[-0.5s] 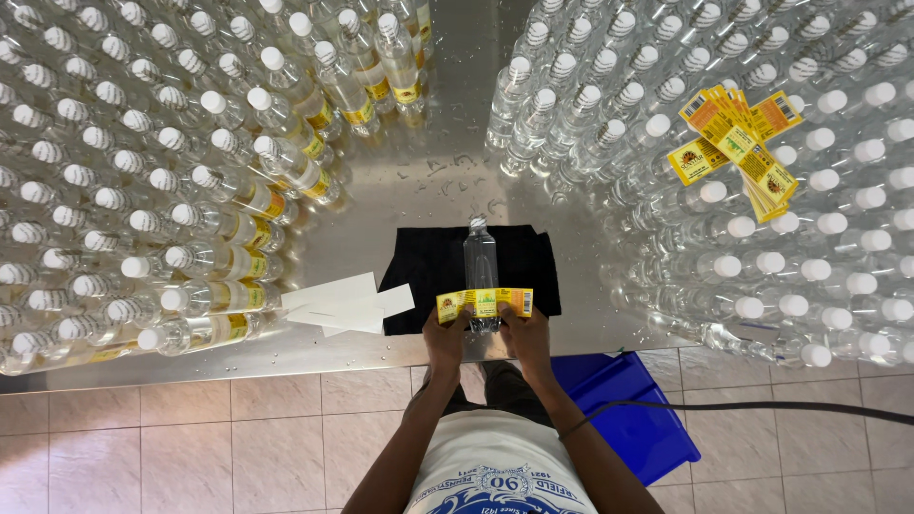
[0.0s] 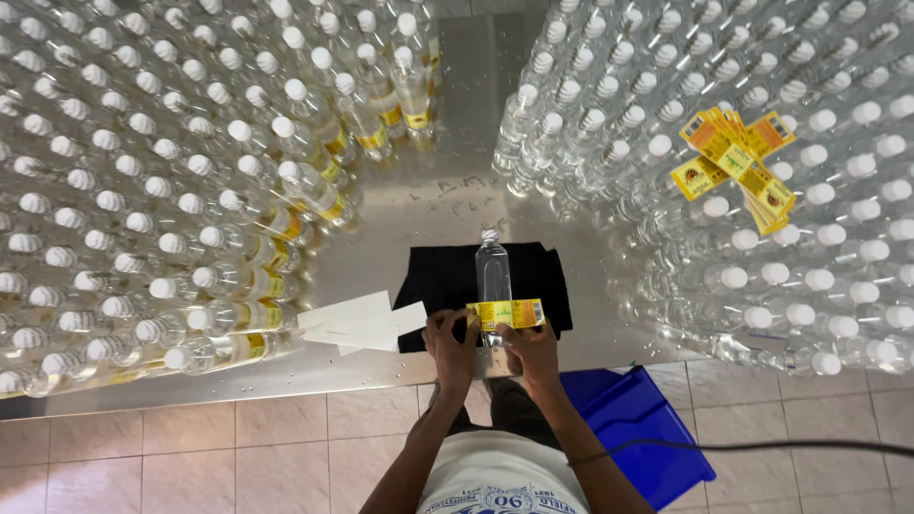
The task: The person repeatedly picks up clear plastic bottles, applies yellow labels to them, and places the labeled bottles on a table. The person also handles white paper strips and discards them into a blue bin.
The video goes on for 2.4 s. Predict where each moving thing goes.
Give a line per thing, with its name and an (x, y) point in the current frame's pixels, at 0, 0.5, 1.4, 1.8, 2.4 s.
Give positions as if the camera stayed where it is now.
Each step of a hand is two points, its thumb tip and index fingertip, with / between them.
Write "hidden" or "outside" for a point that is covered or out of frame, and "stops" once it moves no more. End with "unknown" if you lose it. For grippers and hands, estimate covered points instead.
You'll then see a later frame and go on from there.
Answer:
clear plastic bottle with white cap: (493, 286) (372, 284) (312, 250) (299, 230) (299, 230)
yellow label: (504, 314) (417, 287) (347, 251) (321, 238) (321, 238)
left hand: (478, 327)/(470, 319) (423, 316)/(408, 298) (347, 261)/(297, 251) (281, 265)/(284, 257) (506, 270)/(482, 254)
right hand: (499, 329)/(524, 314) (423, 332)/(491, 272) (539, 272)/(539, 256) (724, 196)/(758, 160) (737, 190)/(743, 170)

